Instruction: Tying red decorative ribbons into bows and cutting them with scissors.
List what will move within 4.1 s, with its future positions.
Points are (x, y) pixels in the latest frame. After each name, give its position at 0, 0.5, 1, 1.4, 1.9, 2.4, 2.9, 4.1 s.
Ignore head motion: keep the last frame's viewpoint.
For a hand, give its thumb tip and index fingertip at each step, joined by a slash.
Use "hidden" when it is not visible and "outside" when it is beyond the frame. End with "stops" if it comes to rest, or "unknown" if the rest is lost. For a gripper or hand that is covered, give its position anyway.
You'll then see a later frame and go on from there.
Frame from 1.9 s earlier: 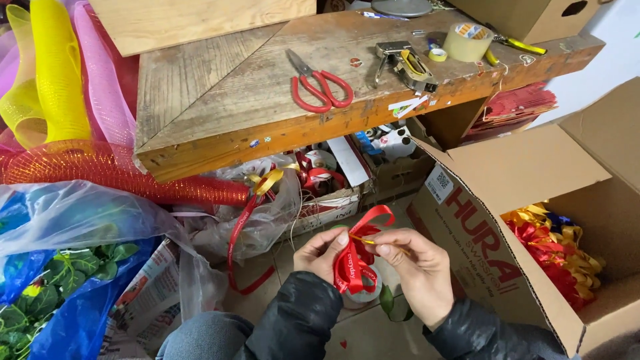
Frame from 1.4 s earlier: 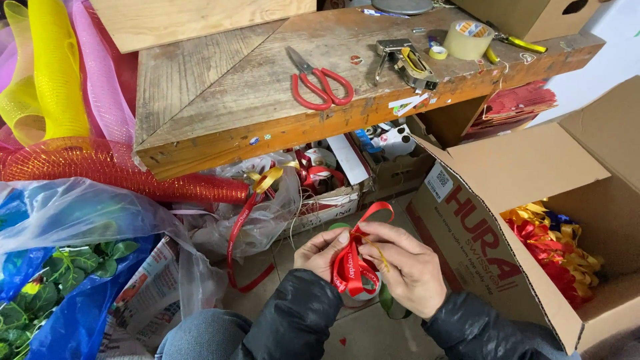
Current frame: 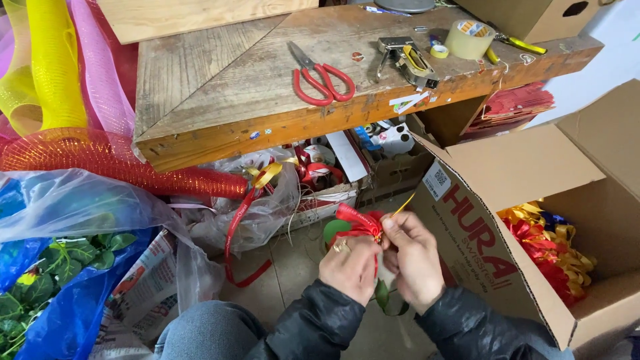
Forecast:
red ribbon bow: (362, 226) (380, 233) (370, 247) (371, 243) (367, 246) (374, 249) (363, 249) (360, 252)
gold twist tie: (402, 206) (379, 246) (369, 236) (373, 238) (363, 235) (414, 249) (411, 221) (392, 250)
left hand: (368, 248)/(377, 250) (364, 250)/(372, 257) (364, 243)/(355, 248) (367, 244)/(357, 255) (362, 243)/(352, 250) (372, 250)/(360, 258) (361, 243)/(352, 252) (357, 251)/(350, 254)
right hand: (385, 226)/(387, 233) (384, 241)/(390, 246) (375, 250)/(375, 235) (384, 234)/(386, 244) (380, 253)/(373, 233) (385, 251)/(390, 259) (379, 254)/(374, 236) (520, 204)/(519, 198)

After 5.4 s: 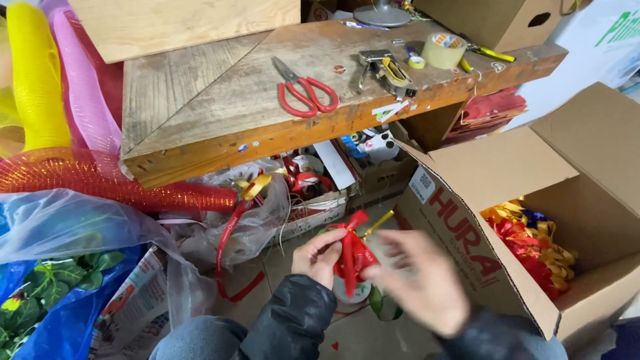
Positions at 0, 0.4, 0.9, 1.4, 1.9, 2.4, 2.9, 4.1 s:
red ribbon bow: (352, 252) (360, 237) (350, 258) (358, 266) (369, 261) (370, 272) (370, 266) (369, 261)
gold twist tie: (379, 222) (359, 221) (332, 219) (337, 223) (395, 226) (385, 240) (392, 228) (371, 223)
left hand: (339, 244)/(344, 233) (340, 236)/(320, 228) (354, 248)/(347, 240) (357, 256)/(356, 243) (356, 253)/(349, 235) (363, 261)/(348, 256) (368, 261)/(354, 246) (369, 262)/(364, 249)
right hand: (381, 264)/(384, 234) (387, 240)/(376, 236) (375, 256)/(363, 261) (378, 256)/(369, 259) (385, 250)/(385, 247) (377, 253)/(373, 238) (378, 251)/(378, 242) (378, 253)/(379, 250)

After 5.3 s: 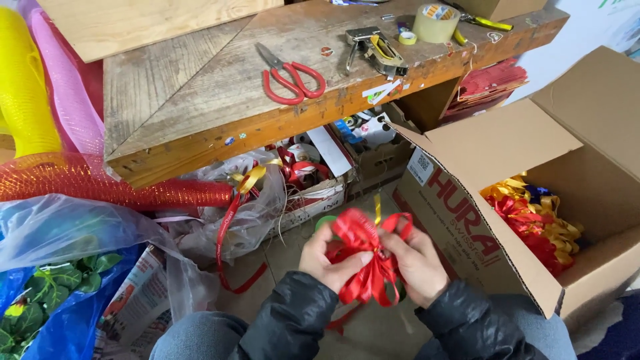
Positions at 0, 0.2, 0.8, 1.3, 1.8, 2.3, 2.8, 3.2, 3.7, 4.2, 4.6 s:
red ribbon bow: (369, 255) (363, 250) (361, 249) (363, 248) (367, 250) (374, 250) (370, 249) (354, 231) (399, 213) (385, 236) (377, 239)
gold twist tie: (377, 209) (372, 209) hidden hidden (351, 219) (357, 241) (362, 263) (367, 282) hidden hidden hidden
left hand: (366, 254)/(358, 238) (371, 254)/(369, 246) (362, 245)/(358, 237) (361, 250)/(356, 239) (352, 240)/(348, 229) (361, 244)/(358, 243) (364, 251)/(347, 218) (362, 246)/(348, 222) (343, 232)/(338, 223) (364, 242)/(361, 232) (353, 239)/(347, 234)
right hand: (378, 233)/(378, 239) (375, 233)/(375, 245) (379, 235)/(369, 210) (371, 243)/(366, 228) (371, 252)/(367, 235) (373, 244)/(378, 251) (374, 241)/(370, 235) (379, 227)/(374, 217) (404, 219)/(413, 202) (397, 235)/(397, 213) (389, 238)/(391, 214)

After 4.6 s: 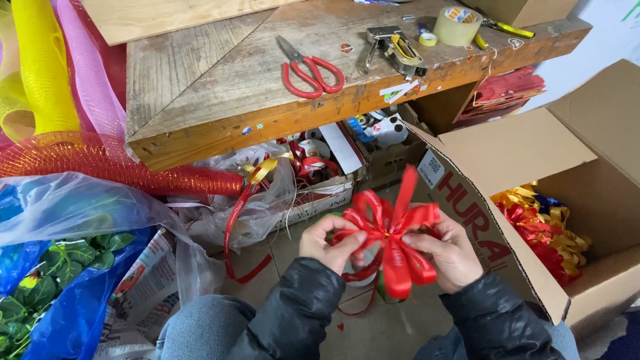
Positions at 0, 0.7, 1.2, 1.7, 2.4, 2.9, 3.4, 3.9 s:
red ribbon bow: (388, 237) (375, 236) (377, 245) (361, 239) (413, 213) (367, 244) (346, 195) (305, 168)
left hand: (363, 235)/(357, 230) (377, 234)/(363, 219) (363, 229)/(363, 226) (369, 226)/(355, 223) (374, 252)/(363, 224) (354, 243)/(360, 236) (338, 230)/(342, 205) (318, 202)/(317, 176)
right hand: (401, 236)/(403, 213) (379, 240)/(384, 229) (397, 226)/(400, 211) (402, 218)/(399, 196) (443, 205)/(453, 178) (508, 200)/(523, 179) (536, 223)/(531, 218) (344, 95)/(347, 94)

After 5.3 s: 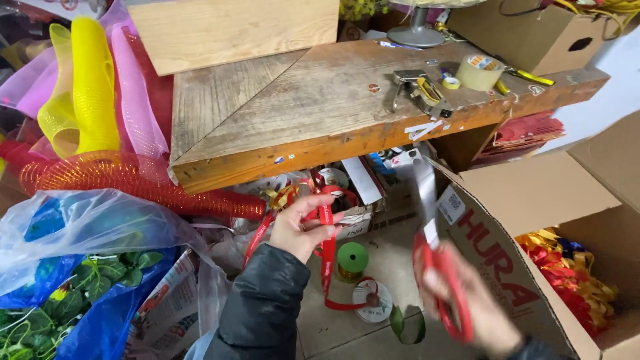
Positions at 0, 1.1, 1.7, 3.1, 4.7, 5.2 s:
red ribbon bow: (323, 205) (351, 224) (345, 217) (346, 220) (464, 137) (608, 285)
red-handled scissors: (437, 260) (404, 303) (405, 301) (404, 301) hidden hidden
left hand: (334, 228)/(334, 199) (371, 261)/(361, 204) (366, 259)/(359, 203) (376, 246)/(356, 201) (583, 142)/(571, 121) (544, 311)/(546, 296)
right hand: (421, 279)/(413, 267) (399, 311)/(392, 322) (405, 313)/(394, 322) (415, 295)/(378, 316) unknown

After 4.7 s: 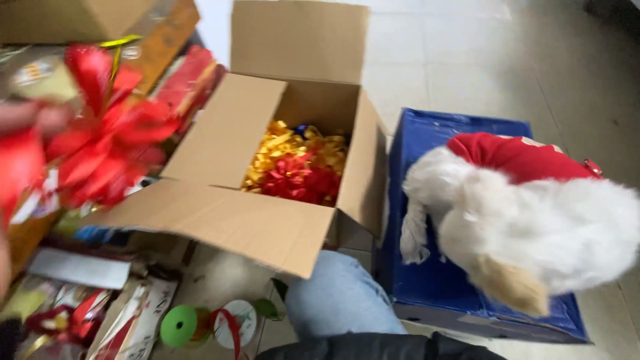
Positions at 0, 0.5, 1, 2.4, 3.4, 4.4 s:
red ribbon bow: (105, 135) (323, 130) stops
length of red ribbon: (230, 325) (230, 325) (230, 325) outside (122, 323) (184, 314)
left hand: (29, 126)/(32, 96) (245, 258)/(249, 232) unknown

